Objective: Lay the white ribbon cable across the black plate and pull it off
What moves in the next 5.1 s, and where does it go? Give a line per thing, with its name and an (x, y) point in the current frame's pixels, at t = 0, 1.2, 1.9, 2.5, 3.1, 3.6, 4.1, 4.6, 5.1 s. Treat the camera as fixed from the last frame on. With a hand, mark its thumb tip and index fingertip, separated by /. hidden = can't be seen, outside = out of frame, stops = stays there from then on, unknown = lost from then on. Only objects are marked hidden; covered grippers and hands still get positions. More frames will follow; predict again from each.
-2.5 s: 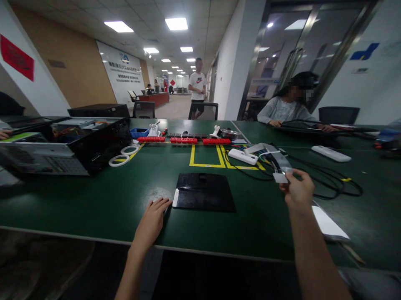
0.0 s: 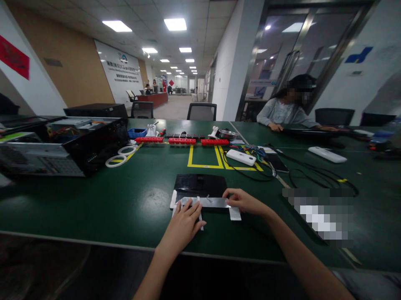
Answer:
white ribbon cable: (199, 202) (199, 202) (215, 163) (264, 157) (226, 172) (201, 199) stops
left hand: (204, 222)/(204, 205) (182, 209)/(187, 197) (162, 212)/(167, 204) (162, 213)/(169, 206) (162, 212)/(168, 205) (161, 212)/(167, 205) (180, 214)/(186, 204) (203, 222)/(206, 205) (203, 221)/(205, 206)
right hand: (225, 203)/(224, 201) (225, 203)/(225, 201) (244, 178)/(245, 176) (280, 170)/(286, 169) (260, 184)/(257, 181) (229, 199)/(227, 198) (224, 201)/(224, 199) stops

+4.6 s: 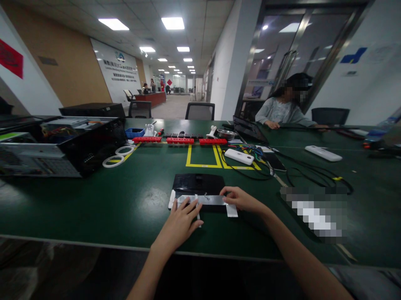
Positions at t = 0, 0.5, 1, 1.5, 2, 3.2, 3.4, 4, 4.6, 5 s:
white ribbon cable: (197, 199) (197, 199) (197, 200) (197, 200) (198, 190) (245, 157) (239, 154) (203, 199) (196, 201) (196, 202)
left hand: (201, 222)/(204, 205) (201, 221)/(203, 206) (201, 219)/(203, 206) (185, 212)/(189, 198) (164, 212)/(168, 203) (163, 212)/(168, 205) (163, 211)/(167, 204) (161, 211)/(166, 203) (192, 219)/(197, 206) (199, 221)/(202, 208)
right hand: (222, 200)/(221, 198) (221, 200)/(221, 199) (221, 200)/(221, 199) (223, 200)/(221, 199) (227, 190)/(225, 189) (263, 169)/(266, 165) (262, 170)/(264, 166) (232, 196)/(230, 195) (221, 200)/(221, 199) (221, 202)/(220, 200)

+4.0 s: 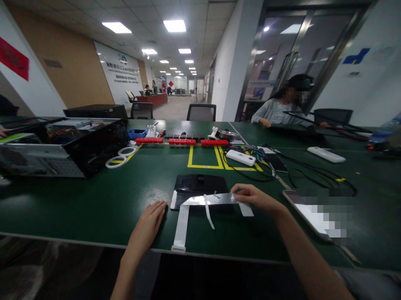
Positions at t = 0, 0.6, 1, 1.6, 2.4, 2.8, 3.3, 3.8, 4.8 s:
white ribbon cable: (206, 200) (198, 202) (199, 202) (199, 203) (198, 203) (198, 203) (213, 167) (269, 160) (215, 185)
left hand: (164, 212)/(169, 203) (194, 220)/(200, 207) (201, 221)/(204, 209) (200, 217)/(204, 209) (166, 208)/(170, 201) stops
right hand: (235, 197)/(233, 196) (224, 201)/(223, 200) (224, 202)/(223, 201) (224, 203)/(223, 201) (224, 202)/(223, 201) (224, 200)/(223, 199) (242, 179)/(241, 176) (288, 175)/(294, 173) (248, 187)/(247, 183)

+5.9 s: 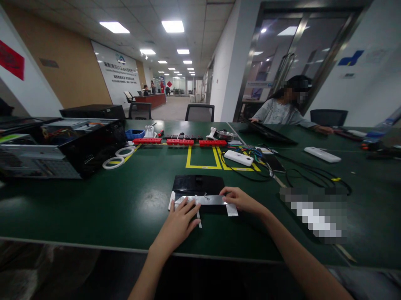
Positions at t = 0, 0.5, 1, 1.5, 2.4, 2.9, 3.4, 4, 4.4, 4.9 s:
white ribbon cable: (197, 199) (197, 199) (197, 200) (197, 200) (231, 151) (250, 157) (219, 160) (200, 194) (199, 195) (197, 198)
left hand: (198, 220)/(201, 205) (199, 220)/(201, 204) (199, 218)/(201, 204) (176, 207)/(180, 197) (165, 212)/(171, 204) (166, 212)/(171, 204) (166, 212)/(171, 204) (165, 212)/(170, 204) (164, 211)/(170, 203) (195, 216)/(198, 202)
right hand: (221, 199)/(221, 198) (222, 198)/(221, 198) (222, 198)/(220, 198) (222, 199)/(220, 198) (253, 170)/(255, 169) (260, 171)/(268, 171) (245, 181)/(241, 174) (227, 194)/(220, 191) (224, 195)/(217, 192) (222, 198)/(216, 196)

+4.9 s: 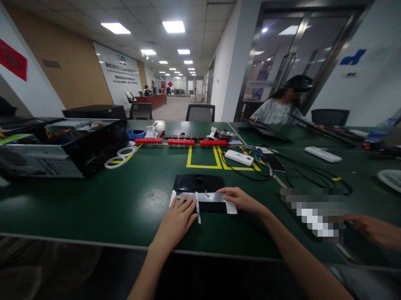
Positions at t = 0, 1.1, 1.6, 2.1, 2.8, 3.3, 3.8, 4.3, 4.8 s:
white ribbon cable: (197, 197) (197, 199) (197, 199) (197, 200) (198, 192) (250, 154) (251, 158) (239, 155) (223, 160)
left hand: (196, 214)/(199, 201) (204, 213)/(201, 205) (201, 215)/(202, 205) (167, 209)/(170, 200) (166, 211)/(170, 204) (166, 212)/(170, 204) unknown
right hand: (222, 197)/(216, 195) (222, 199)/(216, 196) (222, 199)/(216, 197) (223, 199)/(217, 197) (225, 193)/(220, 190) (260, 172)/(265, 168) (262, 175)/(266, 169) (250, 171)/(252, 165) (249, 179)/(249, 173)

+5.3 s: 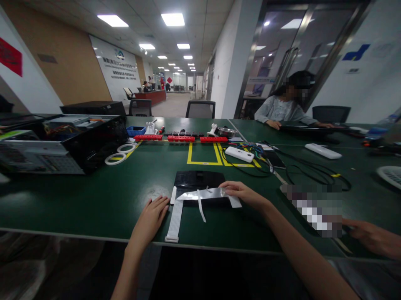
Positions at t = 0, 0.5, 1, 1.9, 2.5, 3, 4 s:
white ribbon cable: (199, 194) (197, 193) (197, 194) (198, 194) (198, 194) (197, 193) (260, 151)
left hand: (167, 207)/(172, 199) (192, 210)/(196, 199) (200, 212)/(202, 201) (201, 209)/(202, 200) (165, 205)/(168, 197) stops
right hand: (226, 192)/(221, 189) (223, 192)/(217, 190) (222, 192)/(217, 191) (222, 193)/(217, 191) (223, 192)/(218, 190) (224, 191)/(219, 189) (269, 165)/(274, 163)

